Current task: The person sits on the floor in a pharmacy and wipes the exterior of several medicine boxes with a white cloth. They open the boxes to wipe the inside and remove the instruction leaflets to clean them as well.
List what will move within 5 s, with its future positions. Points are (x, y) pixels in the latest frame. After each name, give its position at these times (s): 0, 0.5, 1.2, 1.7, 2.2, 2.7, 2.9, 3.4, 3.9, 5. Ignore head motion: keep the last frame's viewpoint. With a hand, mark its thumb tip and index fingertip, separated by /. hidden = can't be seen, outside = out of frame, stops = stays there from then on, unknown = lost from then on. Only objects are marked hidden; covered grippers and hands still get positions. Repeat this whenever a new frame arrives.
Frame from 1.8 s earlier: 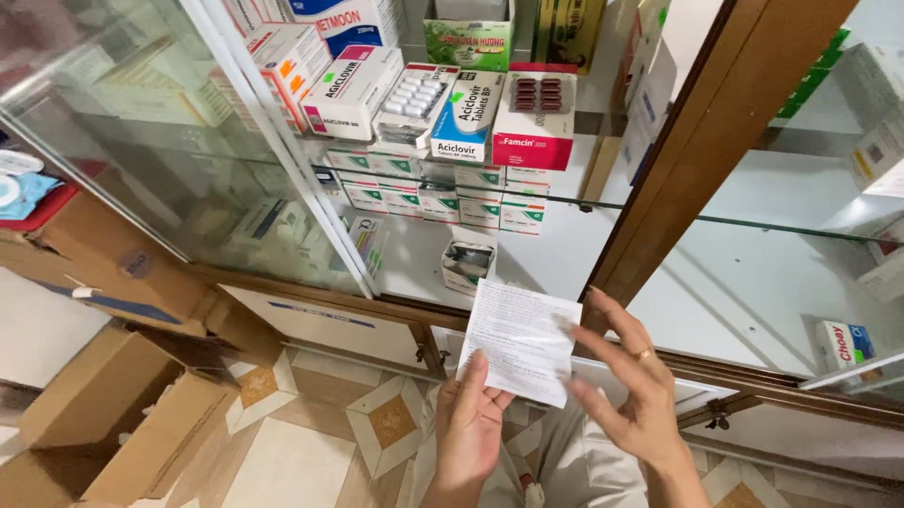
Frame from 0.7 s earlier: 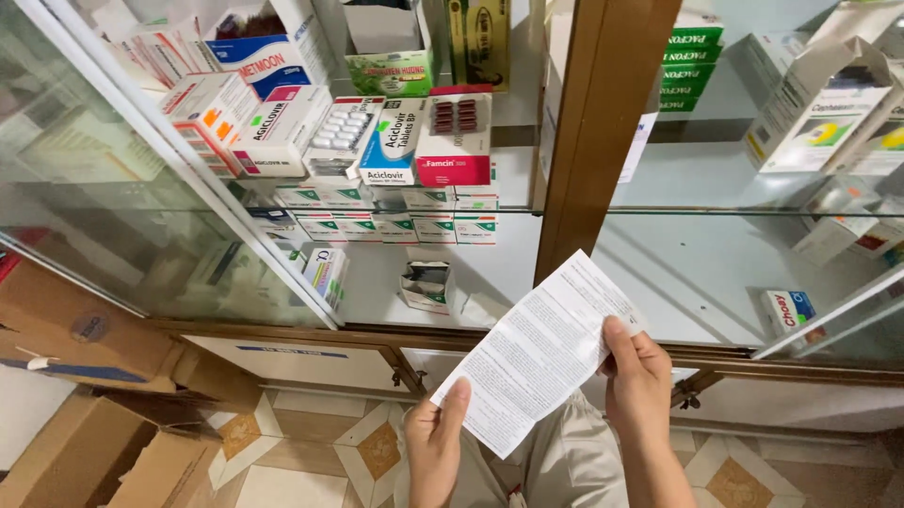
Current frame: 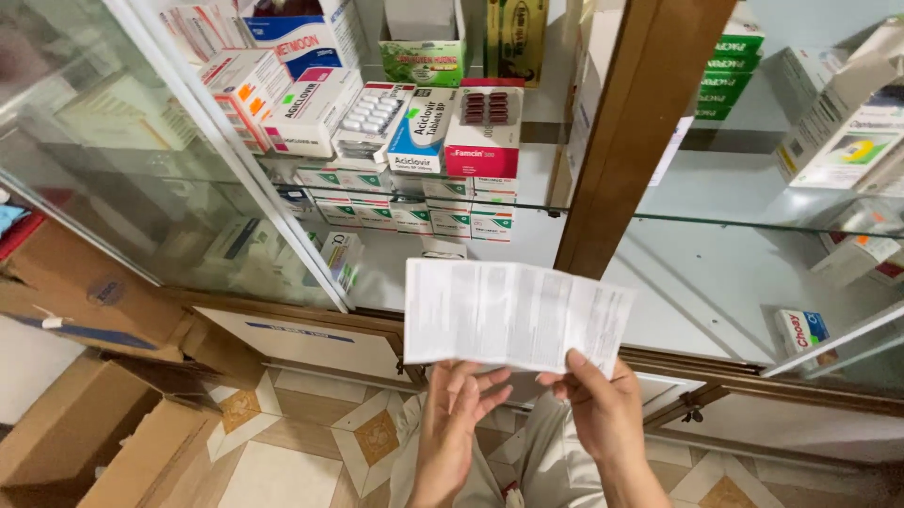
white printed instruction leaflet: (514, 316) (473, 361) (489, 349) (474, 351) (475, 350) (524, 316) (480, 334) (472, 373) (506, 386) (514, 407)
left hand: (472, 379)/(476, 355) (419, 361)/(433, 347) (427, 340)/(444, 337) (411, 339)/(427, 338) (418, 345)/(436, 344) (453, 370)/(438, 324) (474, 387)/(468, 329) (426, 353)/(461, 333) (455, 363)/(490, 351) (479, 369)/(494, 362)
right hand: (577, 356)/(563, 349) (542, 374)/(534, 359) (545, 406)/(533, 377) (533, 402)/(517, 378) (521, 371)/(508, 376) (534, 367)/(538, 358) (477, 409)/(480, 393) (528, 390)/(522, 393) (534, 366)/(527, 348) (532, 372)/(525, 367)

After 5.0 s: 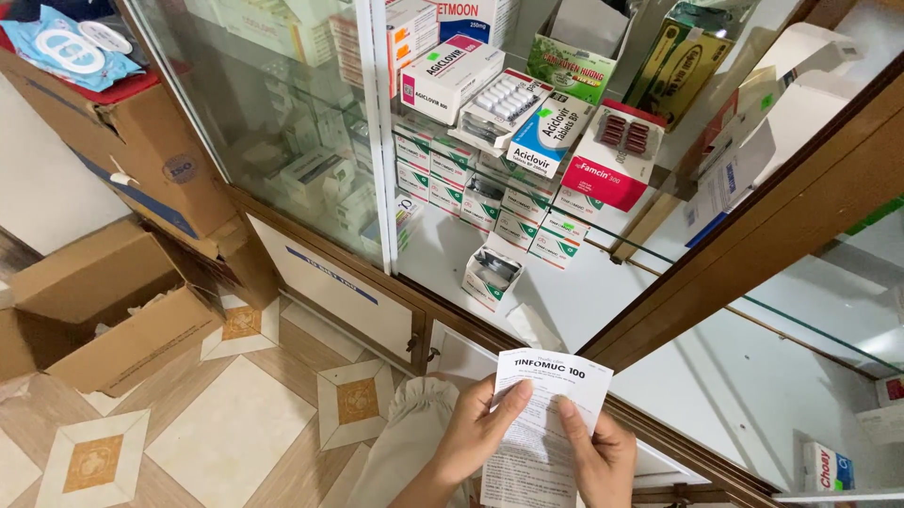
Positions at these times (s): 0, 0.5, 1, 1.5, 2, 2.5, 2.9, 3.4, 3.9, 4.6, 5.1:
white printed instruction leaflet: (541, 437) (540, 434) (573, 413) (573, 409) (569, 411) stops
right hand: (566, 410)/(558, 402) (564, 408)/(556, 398) (614, 399)/(603, 386) (607, 401)/(600, 384) (603, 401)/(596, 384) stops

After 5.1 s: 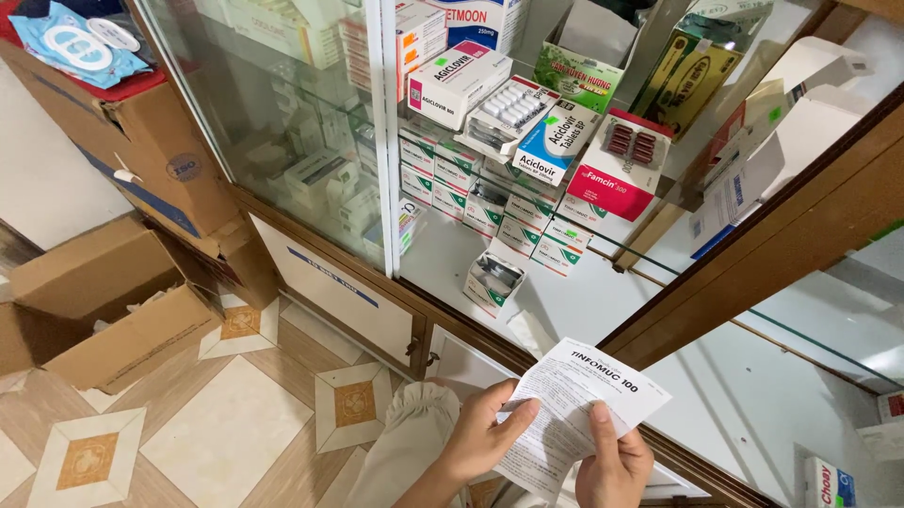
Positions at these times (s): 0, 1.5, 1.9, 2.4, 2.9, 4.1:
white printed instruction leaflet: (569, 423) (572, 425) (571, 424) (573, 423) (576, 420) (595, 397)
left hand: (536, 403)/(542, 393) (539, 406)/(544, 395) (538, 404)/(544, 395) (535, 402)/(542, 397) (531, 402)/(533, 408) (536, 411)/(537, 418)
right hand: (602, 413)/(596, 398) (603, 415)/(596, 401) (604, 414)/(597, 400) (606, 414)/(597, 401) (623, 409)/(603, 396) (650, 389)/(629, 376)

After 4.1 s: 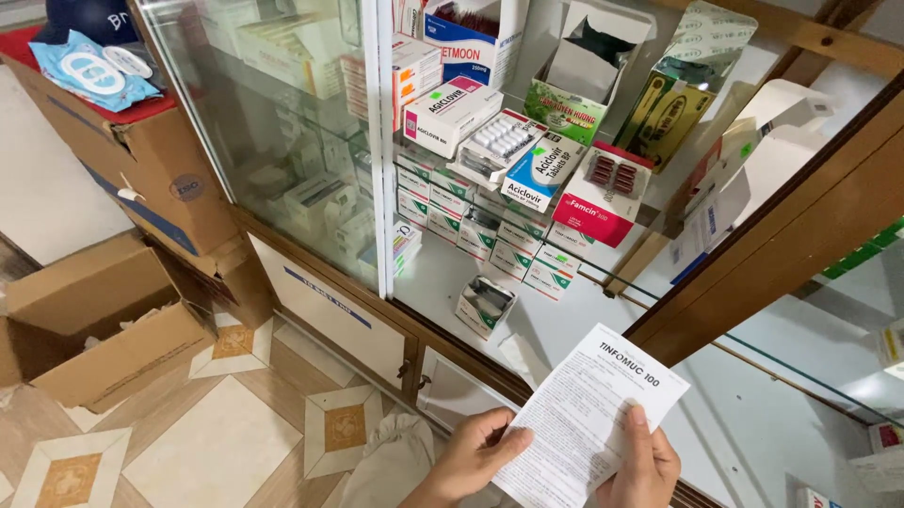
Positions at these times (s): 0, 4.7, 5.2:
white printed instruction leaflet: (586, 421) (489, 386) (571, 429)
left hand: (528, 434)/(529, 441) (454, 359)/(463, 349) (552, 445)/(549, 417)
right hand: (639, 413)/(619, 400) (542, 427)/(545, 427) (574, 413)/(573, 404)

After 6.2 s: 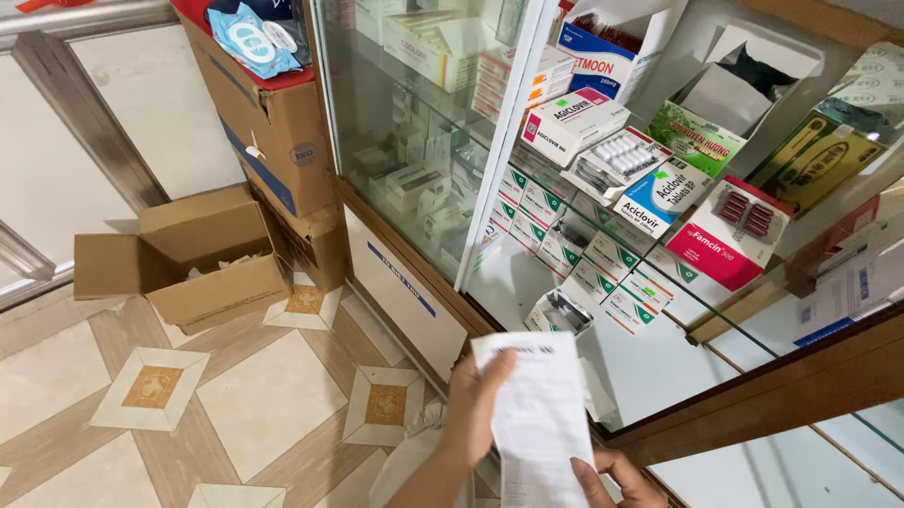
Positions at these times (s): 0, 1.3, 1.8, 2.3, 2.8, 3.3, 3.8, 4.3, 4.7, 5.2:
white printed instruction leaflet: (540, 426) (634, 443) (615, 428) (587, 430) (582, 418) (583, 421) (586, 426) (653, 430) (671, 440) (670, 446)
left hand: (512, 357)/(526, 356) (564, 457)/(564, 462) (564, 437)/(567, 439) (557, 418)/(563, 404) (557, 418)/(562, 402) (560, 420)/(565, 405) (563, 424)/(569, 410) (479, 359)/(565, 357) (450, 339)/(551, 320) (479, 309)/(584, 279)
right hand: (577, 459)/(580, 454) (694, 431)/(673, 418) (662, 420)/(640, 414) (591, 453)/(582, 441) (590, 445)/(579, 436) (595, 447)/(584, 435) (599, 452)/(589, 440) (658, 454)/(646, 445) (677, 465)/(670, 450) (677, 471)/(671, 456)

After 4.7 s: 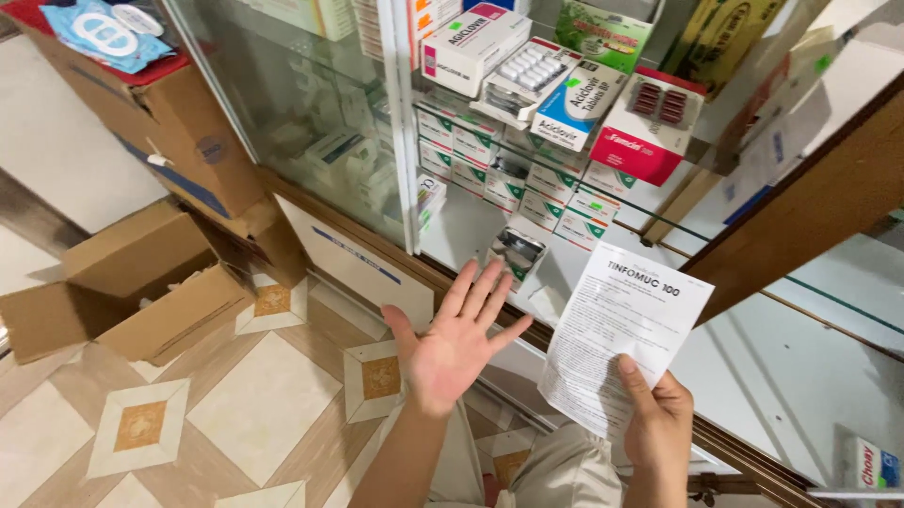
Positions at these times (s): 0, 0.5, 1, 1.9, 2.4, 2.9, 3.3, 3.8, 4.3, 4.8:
white printed instruction leaflet: (619, 343) (620, 348) (617, 348) (619, 342) (504, 290) (527, 271) (573, 258) (578, 250) (596, 255) (595, 272)
left hand: (380, 305)/(477, 261) (400, 267)/(496, 211) (490, 248)/(495, 297) (569, 304)/(534, 226) (479, 278)/(480, 253) (447, 282)/(497, 241) (431, 270)/(538, 219) (414, 275)/(525, 215) (439, 300)/(556, 231) (427, 287)/(542, 240)
right hand: (627, 364)/(620, 352) (629, 369)/(623, 357) (629, 371)/(620, 358) (629, 368)/(621, 356) (738, 361)/(673, 285) (733, 350)/(674, 272) (488, 441)/(518, 365) (490, 434)/(521, 378) (537, 356)/(538, 325) (520, 385)/(526, 341)

